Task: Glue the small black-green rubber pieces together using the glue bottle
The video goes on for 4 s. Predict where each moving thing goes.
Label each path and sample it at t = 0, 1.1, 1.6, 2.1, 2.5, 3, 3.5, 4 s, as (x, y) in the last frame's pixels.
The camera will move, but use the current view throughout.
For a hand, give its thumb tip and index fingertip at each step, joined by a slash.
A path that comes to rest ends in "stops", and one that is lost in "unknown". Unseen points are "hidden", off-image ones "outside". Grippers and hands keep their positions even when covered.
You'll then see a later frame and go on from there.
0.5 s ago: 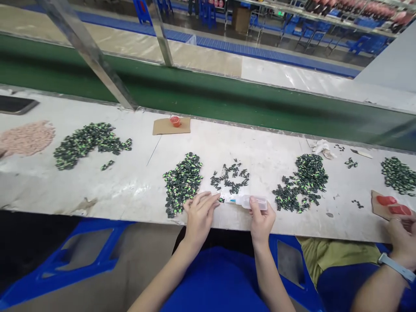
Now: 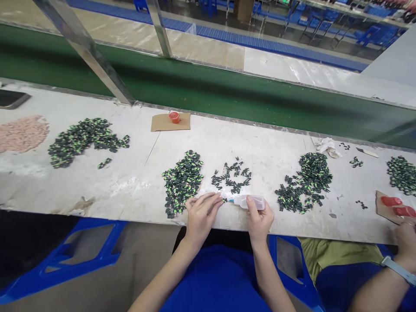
glue bottle with blue nozzle: (247, 201) (257, 201) (269, 192) stops
black-green rubber piece: (224, 199) (225, 200) (225, 202) (211, 201) (218, 202) (228, 204) (230, 201) (231, 200)
left hand: (220, 200)/(222, 196) (220, 200)/(222, 200) (220, 200)/(224, 203) (207, 204)/(209, 202) (215, 206)/(215, 202) (224, 208)/(226, 204) (225, 203)/(230, 199) (225, 202)/(230, 199)
right hand: (249, 197)/(247, 203) (259, 197)/(256, 201) (260, 194)/(282, 192) (231, 193)/(228, 192) (235, 198)/(231, 195) (237, 201)/(236, 196) (241, 201)/(240, 197) (237, 201)/(232, 200)

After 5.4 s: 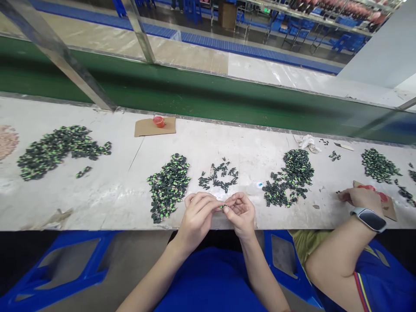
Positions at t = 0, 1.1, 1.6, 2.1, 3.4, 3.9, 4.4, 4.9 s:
glue bottle with blue nozzle: (255, 187) (255, 187) (255, 187) (251, 190) (253, 200) (227, 202) stops
black-green rubber piece: (223, 206) (267, 200) hidden hidden hidden hidden hidden hidden
small black rubber piece: (224, 205) (268, 200) hidden hidden hidden hidden hidden hidden
right hand: (225, 207)/(231, 201) (264, 202)/(271, 198) (295, 192)/(293, 188) (246, 191)/(254, 187) (254, 198)/(248, 196) (224, 199)/(225, 200) stops

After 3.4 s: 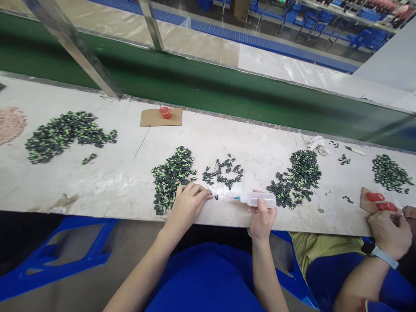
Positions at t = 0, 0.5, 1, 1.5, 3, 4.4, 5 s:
glue bottle with blue nozzle: (257, 199) (231, 199) (228, 196) (230, 196) (260, 185) stops
black-green rubber piece: hidden (208, 196) (208, 195) (208, 195) (204, 195) (219, 206) hidden
small black rubber piece: hidden hidden hidden hidden (215, 196) (221, 205) hidden
left hand: (208, 193)/(210, 195) (207, 195)/(208, 193) (206, 195)/(208, 194) (207, 194)/(208, 194) (199, 199)/(205, 194) (220, 208)/(220, 204) (195, 176)/(199, 181)
right hand: (258, 198)/(252, 195) (228, 196)/(228, 198) (225, 193)/(225, 199) (227, 193)/(227, 199) (218, 196)/(213, 196) (224, 210)/(217, 204) (266, 194)/(273, 187)

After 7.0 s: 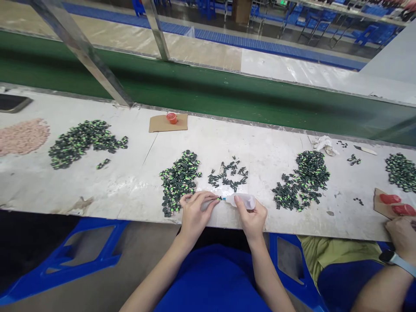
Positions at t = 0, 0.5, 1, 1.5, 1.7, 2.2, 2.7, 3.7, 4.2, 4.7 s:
glue bottle with blue nozzle: (241, 201) (267, 198) (268, 188) stops
black-green rubber piece: (220, 198) (220, 198) (218, 198) (218, 197) (218, 196) (220, 196) (221, 196) (224, 204) (226, 207) hidden
small black rubber piece: hidden hidden hidden (235, 186) (233, 186) (235, 190) (226, 194) (225, 203) (227, 206) hidden
left hand: (217, 197)/(216, 199) (216, 197)/(216, 198) (216, 198)/(218, 195) (214, 197)/(217, 197) (213, 197)/(217, 197) (216, 197)/(218, 198) (217, 195)/(222, 195) (219, 204)/(225, 205) (223, 208)/(228, 206) (184, 186)/(201, 186)
right hand: (236, 197)/(235, 202) (257, 196)/(262, 192) (259, 189)/(277, 189) (237, 188)/(231, 185) (237, 189)/(232, 189) (238, 192)/(236, 194) (228, 198)/(227, 196) (226, 207)/(224, 208) (228, 208)/(223, 201) (271, 197)/(284, 188)

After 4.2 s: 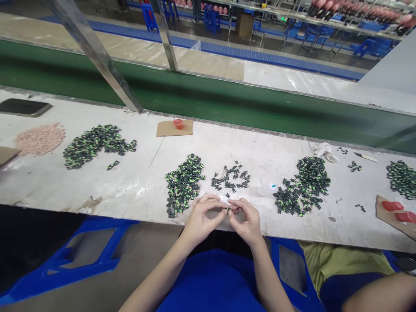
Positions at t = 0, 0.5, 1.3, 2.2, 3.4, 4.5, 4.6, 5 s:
glue bottle with blue nozzle: (268, 188) (268, 188) (252, 205) (240, 206) (253, 177) stops
left hand: (225, 211)/(230, 209) (188, 189)/(204, 189) (217, 201)/(220, 200) (217, 201)/(218, 196) (217, 201)/(219, 202) (215, 199)/(222, 200) (216, 201)/(222, 201) (215, 203)/(224, 206)
right hand: (230, 211)/(226, 204) (272, 201)/(285, 192) (249, 203)/(249, 204) (238, 200)/(243, 215) (251, 191)/(254, 191) (224, 202)/(220, 201) (224, 204)/(220, 201) (224, 210)/(223, 213)

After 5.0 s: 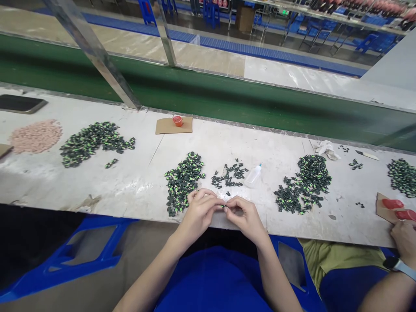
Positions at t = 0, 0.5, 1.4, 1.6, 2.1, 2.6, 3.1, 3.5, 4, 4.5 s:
glue bottle with blue nozzle: (254, 175) (254, 175) (254, 175) (254, 175) (254, 177) (273, 199) (257, 206) (253, 205) (246, 202) (245, 202)
black-green rubber piece: (224, 206) (224, 213) (231, 214) (241, 207) hidden hidden hidden hidden hidden hidden
small black rubber piece: (225, 205) (225, 212) (232, 213) (243, 206) hidden hidden hidden hidden hidden hidden
left hand: (215, 202)/(225, 205) (215, 208)/(227, 210) (223, 209)/(231, 213) (226, 206)/(236, 203) (194, 177)/(208, 178) (221, 197)/(219, 200) (219, 200)/(223, 201) (220, 199)/(223, 195) stops
right hand: (225, 208)/(223, 212) (225, 212)/(230, 219) (230, 216)/(234, 221) (247, 208)/(247, 212) (266, 184)/(252, 173) (261, 193)/(269, 189) (255, 203)/(253, 204) (249, 201)/(250, 208) (242, 198)/(247, 214) (242, 198)/(246, 214)

